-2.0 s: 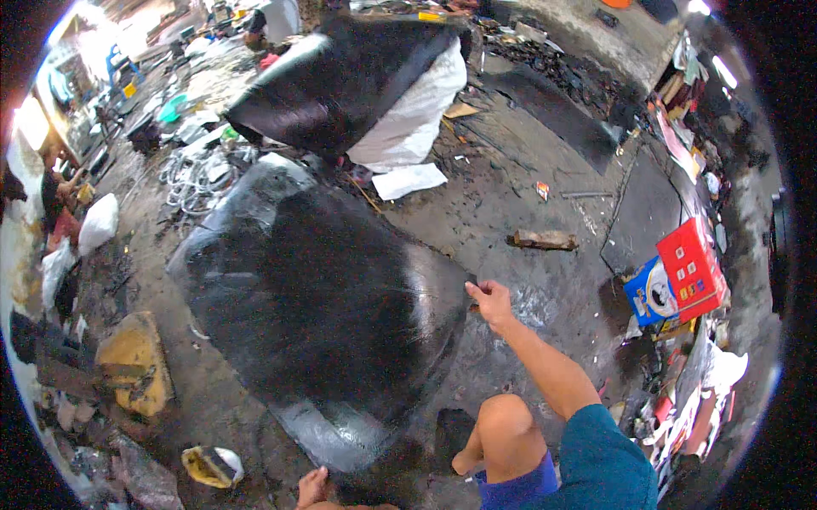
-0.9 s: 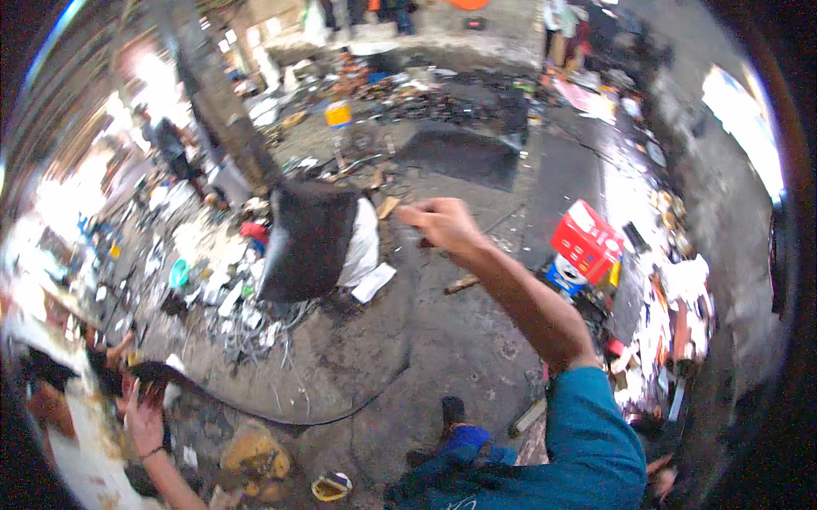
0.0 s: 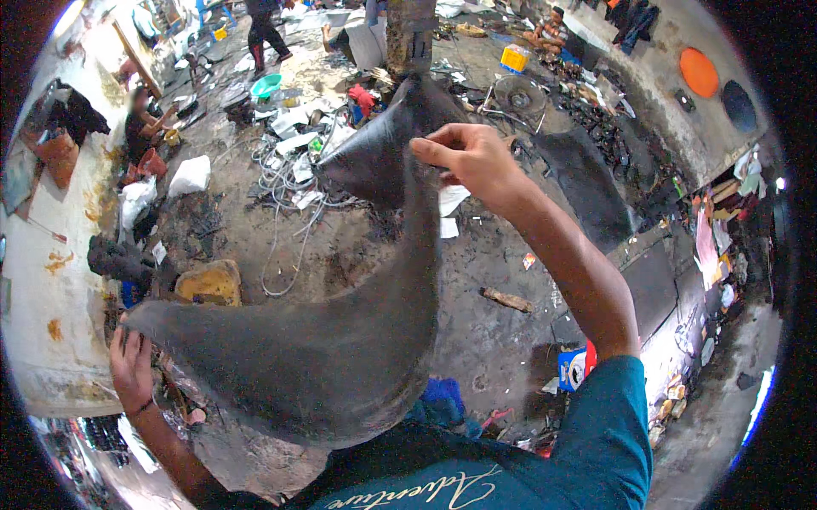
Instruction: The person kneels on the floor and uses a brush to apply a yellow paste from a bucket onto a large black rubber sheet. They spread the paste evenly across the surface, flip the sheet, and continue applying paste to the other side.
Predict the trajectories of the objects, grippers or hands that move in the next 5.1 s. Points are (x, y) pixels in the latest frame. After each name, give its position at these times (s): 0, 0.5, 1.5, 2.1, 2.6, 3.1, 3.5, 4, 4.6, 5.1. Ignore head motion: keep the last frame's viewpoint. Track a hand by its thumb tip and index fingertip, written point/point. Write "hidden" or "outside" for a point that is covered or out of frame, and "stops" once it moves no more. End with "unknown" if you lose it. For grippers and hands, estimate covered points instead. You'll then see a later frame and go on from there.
large black rubber sheet: (319, 363) (348, 304) (419, 283) (423, 266) stops
small bucket of yellow paste: (252, 366) (252, 366) (252, 366) (252, 366) (252, 366) (255, 368) (261, 369) (280, 391) (381, 316) (469, 252)
flat black paste brush: (257, 366) (257, 366) (257, 366) (257, 366) (257, 366) (258, 365) (250, 360) (293, 382) (590, 380) (658, 313)
left hand: (124, 337)/(124, 320) (365, 344)/(369, 351) (535, 261)/(535, 265) (414, 368)/(414, 369) (312, 407)/(313, 407) (258, 381)/(260, 385) (261, 385)/(262, 386) (276, 406)/(279, 408) (369, 339)/(370, 331) (467, 267)/(463, 265)
right hand: (413, 145)/(419, 153) (418, 185)/(424, 184) (507, 194)/(508, 190) (499, 281)/(498, 272) (347, 340)/(347, 333) (277, 369)/(285, 366) (267, 363)/(274, 358) (316, 385)/(324, 381) (576, 387)/(571, 387) (650, 336)/(643, 334)

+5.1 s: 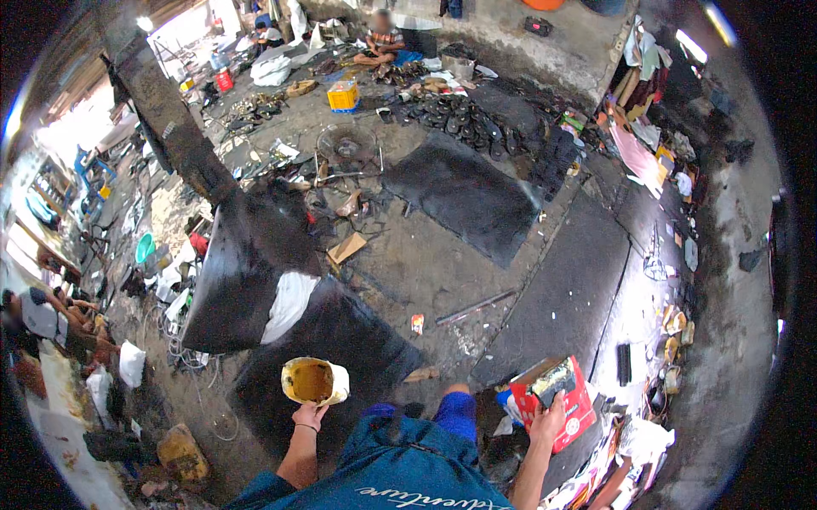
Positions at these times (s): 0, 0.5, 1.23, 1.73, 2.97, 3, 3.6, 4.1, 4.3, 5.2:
small bucket of yellow paste: (314, 382) (325, 299) (330, 167) (347, 111) (422, 84) (420, 83) (422, 91) (423, 90) hidden hidden
flat black paste brush: (553, 382) (539, 230) (494, 157) (461, 82) (461, 103) (458, 102) (455, 75) (451, 62) (431, 70) hidden
red and white cardboard piece: (447, 87) (447, 87) (447, 87) (447, 87) (447, 87) (447, 87) (455, 82) (441, 73) (422, 84) (409, 74)
wooden-handled paintbrush: hidden hidden hidden hidden hidden hidden (452, 86) (436, 79) (421, 84) hidden
left hand: (315, 400)/(315, 395) (327, 320)/(328, 322) (330, 180)/(331, 184) (351, 122)/(346, 125) (415, 90)/(415, 90) (415, 89)/(416, 89) (414, 93)/(414, 97) (403, 90)/(405, 94) (401, 91)/(402, 95) (386, 87)/(386, 91)
right hand: (564, 394)/(557, 389) (549, 251)/(544, 255) (505, 174)/(503, 182) (472, 95)/(473, 102) (463, 112)/(465, 117) (463, 110)/(464, 115) (459, 81)/(463, 84) (455, 72)/(457, 69) (437, 79)/(440, 82) (424, 72)/(429, 72)

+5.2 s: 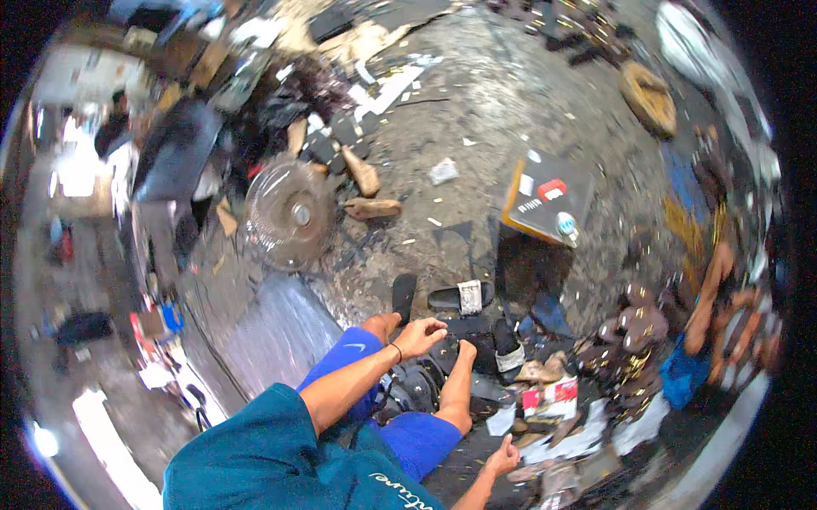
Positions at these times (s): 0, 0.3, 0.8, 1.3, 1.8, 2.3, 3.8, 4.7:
metal floor fan: (291, 214) (291, 214) (291, 214) (291, 214) (297, 215) (299, 218) (250, 204) (231, 208)
wooden shoe last: (258, 218) (258, 218) (258, 218) (258, 218) (261, 215) (250, 253) (247, 294) (246, 278)
left hand: (442, 332)/(442, 328) (346, 268)/(349, 267) (250, 226)/(251, 226) (250, 249)/(254, 252) (275, 225)/(271, 232) (259, 268)/(263, 273) (262, 310)/(276, 311) (259, 292)/(273, 293)
right hand: (509, 437)/(504, 448) (535, 364)/(539, 363) (477, 274)/(484, 276) (266, 181)/(273, 179) (248, 214)/(253, 208) (251, 224)/(255, 221) (209, 211)/(212, 208) (190, 207)/(190, 202)

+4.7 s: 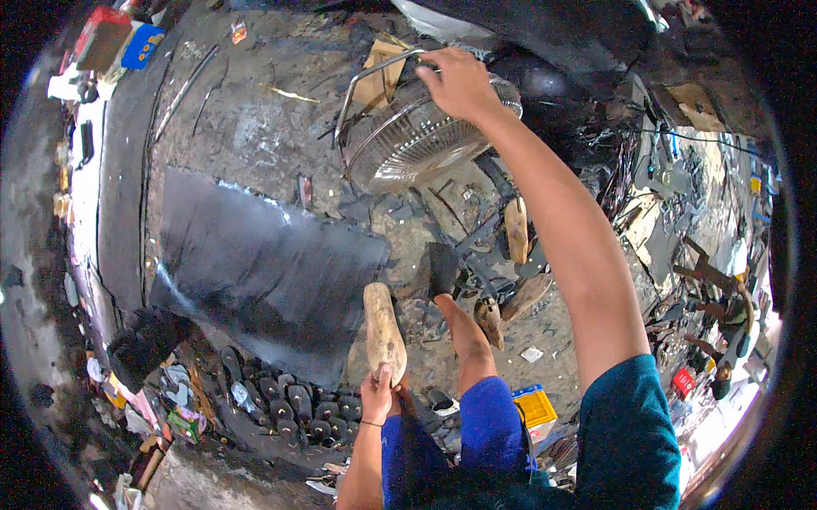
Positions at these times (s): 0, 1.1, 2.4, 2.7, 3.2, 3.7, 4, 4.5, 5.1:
glossy black rubber sheet: (268, 274) (268, 274) (281, 278) (277, 271) (310, 254) (314, 256) (303, 243) (292, 232) (292, 232)
wooden shoe last: (383, 334) (535, 218) stops
left hand: (384, 367)/(388, 367) (497, 333)/(496, 331) (341, 365)/(345, 364) (322, 381)/(321, 373) (385, 365)/(391, 361) (388, 351)/(372, 347) (388, 340)/(377, 335) (474, 418)/(477, 415) (503, 439)/(505, 436)
right hand: (425, 75)/(429, 61) (521, 387)/(521, 382) (368, 263)/(371, 268) (377, 258)/(380, 264) (437, 243)/(443, 247) (496, 289)/(502, 295) (503, 313)/(511, 317) (462, 322)/(476, 321) (412, 385)/(416, 382)

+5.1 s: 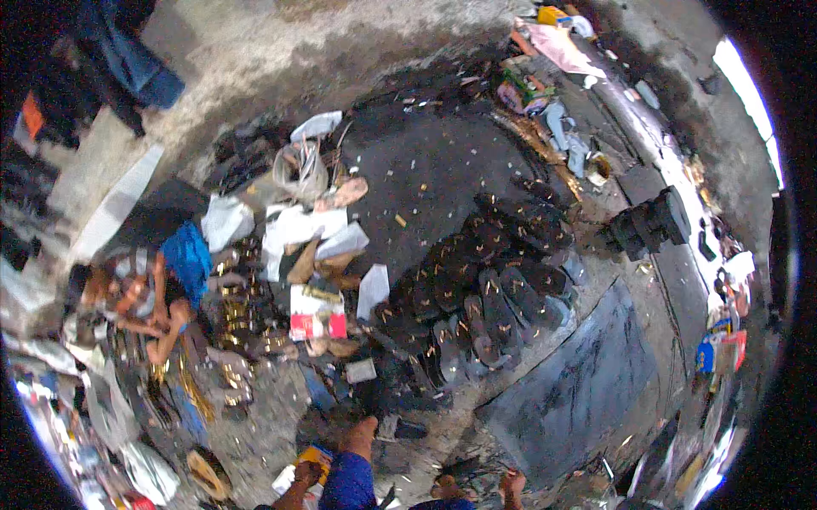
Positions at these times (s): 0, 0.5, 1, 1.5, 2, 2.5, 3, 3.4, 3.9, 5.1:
long knife with orange handle: hidden hidden (534, 92) (534, 92) (530, 95) (517, 75) (445, 242) (355, 134) (255, 217) outside
left hand: (317, 464)/(313, 462) (279, 353)/(283, 356) (291, 247)/(289, 249) (389, 114)/(392, 121) (381, 102)/(377, 108) (422, 71)/(418, 74) (508, 73)/(505, 71) (620, 144)/(615, 151) (508, 210)/(505, 212) (502, 395)/(496, 395)
right hand: (511, 470)/(507, 471) (464, 396)/(466, 404) (486, 183)/(492, 196) (529, 94)/(529, 99) (546, 108)/(551, 105) (534, 93)/(543, 90) (442, 181)/(430, 194) (363, 113)/(355, 113) (272, 191)/(280, 191) outside

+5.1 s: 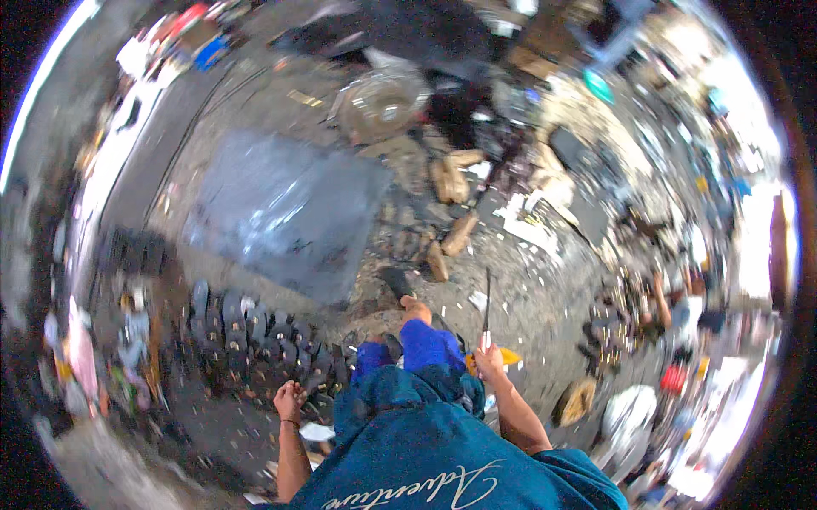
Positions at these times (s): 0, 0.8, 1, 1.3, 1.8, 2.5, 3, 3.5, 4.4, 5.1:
glossy black rubber sheet: (291, 210) (301, 218) (304, 218) (301, 206) (316, 219) (323, 219) (320, 221) (317, 222) (299, 217) (287, 194)
long knife with orange handle: (486, 325) (366, 217) (366, 216) (374, 194) (375, 276) (362, 280) (348, 281) (319, 274) (268, 256) (255, 249)
narrow black rubber strip: hidden hidden hidden hidden hidden hidden (340, 283) (324, 289) (295, 302) (289, 266)
left hand: (293, 379)/(297, 378) (333, 305)/(325, 317) (328, 303)/(331, 310) (347, 284)/(354, 288) (361, 287)/(369, 288) (355, 287)/(362, 290) (349, 289)/(357, 295) (336, 303)/(343, 303) (323, 333)/(323, 331) (267, 258)/(278, 270)
right hand: (478, 346)/(484, 351) (375, 224)/(383, 220) (374, 221)/(380, 216) (382, 198)/(387, 194) (405, 288)/(404, 278) (384, 293)/(382, 284) (355, 288)/(352, 286) (322, 277)/(321, 273) (272, 268)/(268, 263) (272, 260)/(273, 267)

